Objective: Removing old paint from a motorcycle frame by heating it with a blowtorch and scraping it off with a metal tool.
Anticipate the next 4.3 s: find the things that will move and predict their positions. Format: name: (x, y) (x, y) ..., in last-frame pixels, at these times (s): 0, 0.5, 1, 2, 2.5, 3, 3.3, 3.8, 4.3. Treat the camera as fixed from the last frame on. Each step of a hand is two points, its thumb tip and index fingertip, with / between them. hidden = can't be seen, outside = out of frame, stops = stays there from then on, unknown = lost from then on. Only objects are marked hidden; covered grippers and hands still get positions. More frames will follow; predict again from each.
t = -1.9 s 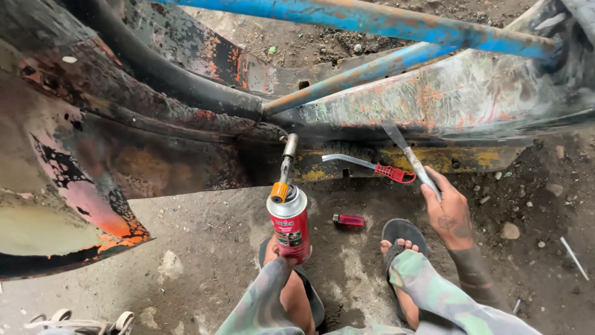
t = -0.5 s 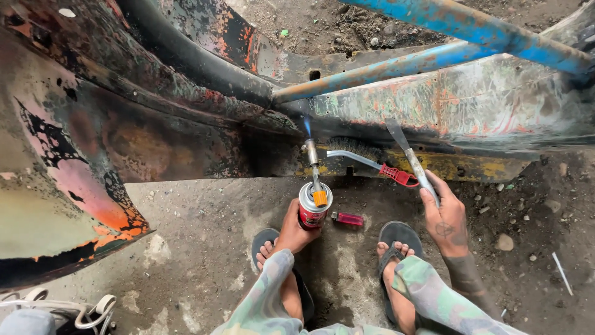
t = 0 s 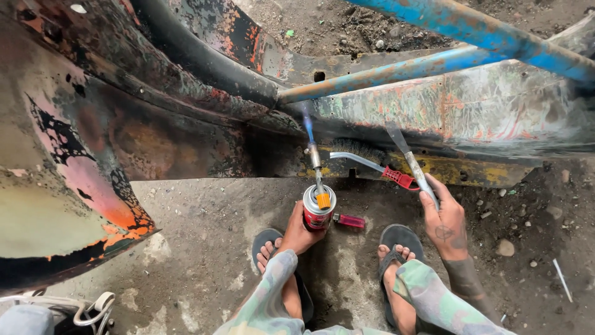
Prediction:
blowtorch with red gas canister: (319, 199) (318, 193) (316, 191) (313, 188) (315, 188) (313, 186) (314, 186) (313, 185) (319, 188)
metal paint scraper: (412, 162) (402, 159) (398, 157) (359, 133) (358, 133) (358, 133) (360, 133) (360, 132) (413, 166)
right hand: (424, 193)/(425, 175) (417, 189)/(416, 171) (412, 189)/(412, 169) (384, 157)/(379, 143) (383, 160)/(376, 143) (383, 159)/(376, 143) (384, 159)/(378, 143) (385, 155)/(385, 139) (438, 185)/(440, 171)

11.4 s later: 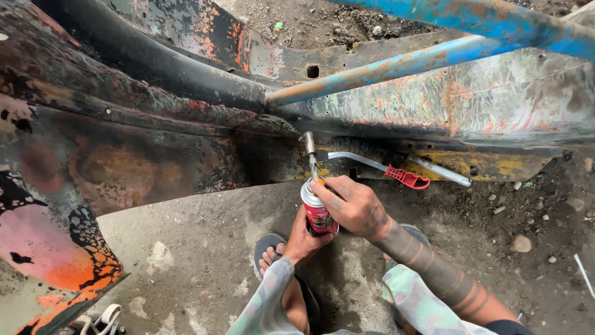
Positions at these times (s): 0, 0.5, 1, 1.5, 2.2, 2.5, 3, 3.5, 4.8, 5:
blowtorch with red gas canister: (314, 196) (315, 196) (314, 196) (315, 196) (318, 199) (319, 200) (320, 209) (317, 208) (317, 203) (316, 201)
right hand: (323, 191)/(310, 182) (322, 191)/(310, 182) (321, 192)/(311, 182) (321, 192)/(311, 183) (325, 200)/(315, 186) (325, 204)/(318, 189) (325, 212)/(320, 195) (322, 213)/(317, 197) (322, 205)/(315, 191) (324, 203)/(315, 192)

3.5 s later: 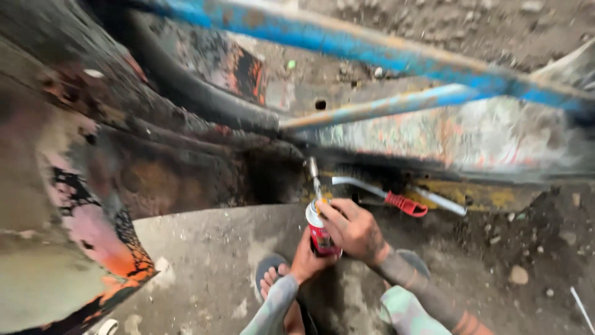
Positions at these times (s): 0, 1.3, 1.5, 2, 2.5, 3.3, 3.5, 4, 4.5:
blowtorch with red gas canister: (319, 217) (318, 212) (318, 211) (322, 209) (314, 223) (321, 235) stops
left hand: (334, 259)/(325, 225) (338, 256)/(324, 226) (335, 256)/(322, 225) (317, 256)/(305, 221) (293, 268)/(292, 227) (318, 276)/(328, 244) stops
right hand: (324, 219)/(320, 203) (325, 211)/(319, 197) (326, 209)/(318, 198) (340, 202)/(340, 187) (344, 227)/(349, 217) (338, 237)/(333, 228) stops

